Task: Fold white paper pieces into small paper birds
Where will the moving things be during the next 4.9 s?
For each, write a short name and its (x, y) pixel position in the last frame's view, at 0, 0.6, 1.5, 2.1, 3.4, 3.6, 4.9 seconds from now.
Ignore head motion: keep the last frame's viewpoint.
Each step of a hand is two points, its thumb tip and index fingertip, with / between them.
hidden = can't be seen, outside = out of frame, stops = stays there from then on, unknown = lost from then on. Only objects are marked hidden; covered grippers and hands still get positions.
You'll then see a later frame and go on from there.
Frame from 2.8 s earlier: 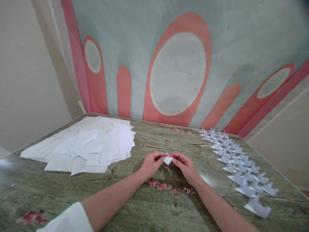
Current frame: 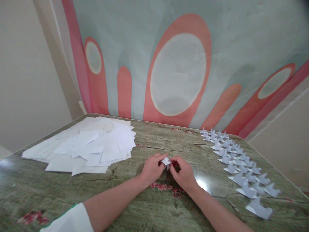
left hand: (163, 163)/(170, 156) (167, 165)/(173, 158) (165, 165)/(169, 163) (168, 165)/(170, 162) (166, 164)/(168, 159) (166, 163)/(168, 158) (164, 162)/(167, 161)

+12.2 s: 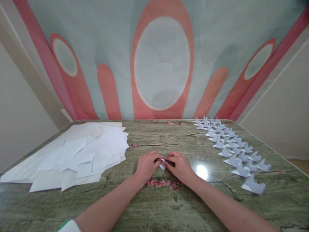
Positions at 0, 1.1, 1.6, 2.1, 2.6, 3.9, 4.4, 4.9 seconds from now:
left hand: (161, 161)/(164, 160) (163, 161)/(166, 160) (163, 163)/(165, 163) (166, 165)/(164, 166) (168, 170)/(166, 164) (169, 184)/(169, 167) (170, 185)/(168, 169) (164, 184)/(169, 175)

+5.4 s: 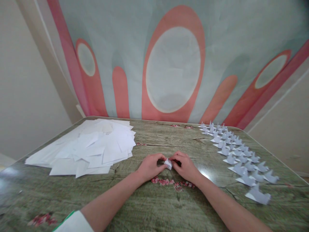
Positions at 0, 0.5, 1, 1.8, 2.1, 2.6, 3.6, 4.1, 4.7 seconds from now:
left hand: (166, 166)/(167, 162) (166, 165)/(168, 161) (165, 164)/(166, 160) (164, 161)/(164, 163) (166, 161)/(166, 162) (166, 161)/(166, 162) (169, 160)/(166, 160) stops

